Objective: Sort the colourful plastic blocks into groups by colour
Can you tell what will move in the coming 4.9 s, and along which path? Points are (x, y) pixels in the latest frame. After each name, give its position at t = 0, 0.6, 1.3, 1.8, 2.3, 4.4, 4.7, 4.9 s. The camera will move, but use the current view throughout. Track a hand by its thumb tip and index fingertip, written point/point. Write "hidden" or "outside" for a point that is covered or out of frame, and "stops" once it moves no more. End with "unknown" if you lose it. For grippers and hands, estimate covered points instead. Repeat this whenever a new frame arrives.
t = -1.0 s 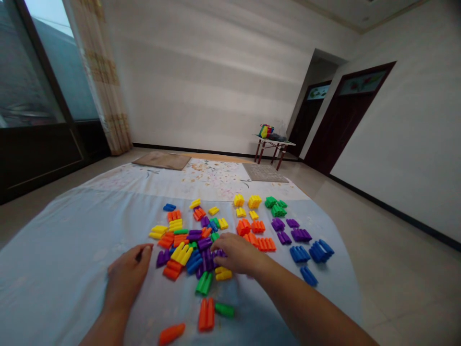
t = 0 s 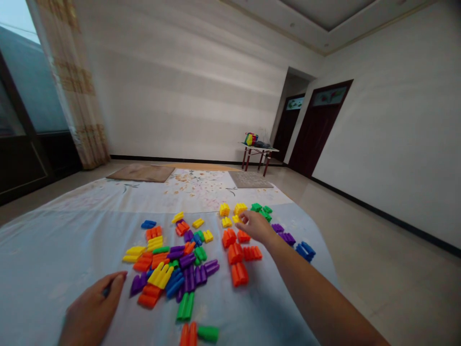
yellow two-peg block: (228, 247) (245, 218) (246, 224) stops
yellow three-peg block: (161, 275) (161, 275) (161, 275) (161, 275) (158, 279) (241, 204) stops
right hand: (238, 225)/(239, 219) (245, 222)/(246, 223) (199, 275)/(197, 270) (162, 302)/(166, 275) (159, 295)/(164, 270) (245, 210)/(240, 200) (245, 209)/(241, 196) (232, 213)/(228, 202)

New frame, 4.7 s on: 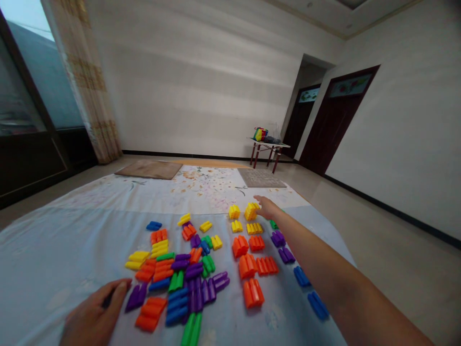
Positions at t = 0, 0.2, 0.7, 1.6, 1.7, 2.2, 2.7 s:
small yellow block: (216, 242) (216, 242) (214, 244) (251, 226) stops
right hand: (257, 211)/(252, 197) (243, 217)/(238, 205) (218, 249)/(211, 244) (255, 231)/(247, 221) (254, 227)/(245, 217) (203, 254)/(196, 245) (193, 280)/(186, 269)

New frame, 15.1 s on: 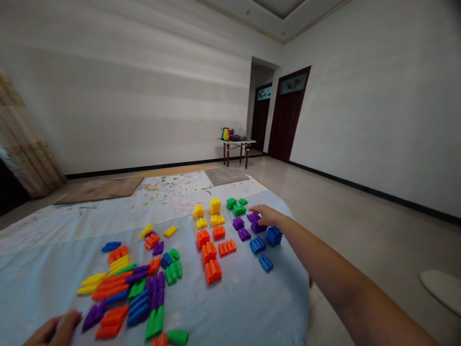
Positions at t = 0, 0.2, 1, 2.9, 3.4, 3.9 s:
purple two-peg block: (157, 297) (157, 297) (159, 300) (262, 207) (264, 216) hidden
right hand: (261, 222)/(248, 211) (262, 224)/(249, 214) (163, 305)/(151, 302) (260, 213)/(260, 207) (263, 219)/(264, 215) (262, 210)/(259, 207)

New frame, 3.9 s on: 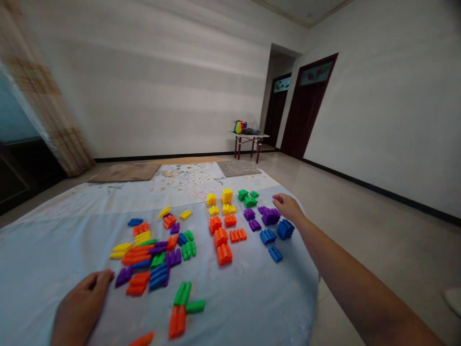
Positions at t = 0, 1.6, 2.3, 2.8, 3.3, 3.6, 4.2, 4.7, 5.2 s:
green three-peg block: (189, 250) (188, 262) (250, 188) (253, 193) stops
small blue block: (182, 239) (182, 239) (182, 239) (182, 239) (182, 239) (182, 239) (192, 255) (197, 252) (197, 252)
right hand: (273, 202)/(270, 200) (191, 264)/(190, 259) (252, 189)/(250, 188) (257, 192)/(255, 191) (243, 188)/(242, 187) (194, 227)/(192, 224) (191, 248)/(184, 247) (193, 245)/(185, 240) (142, 274)/(137, 262)

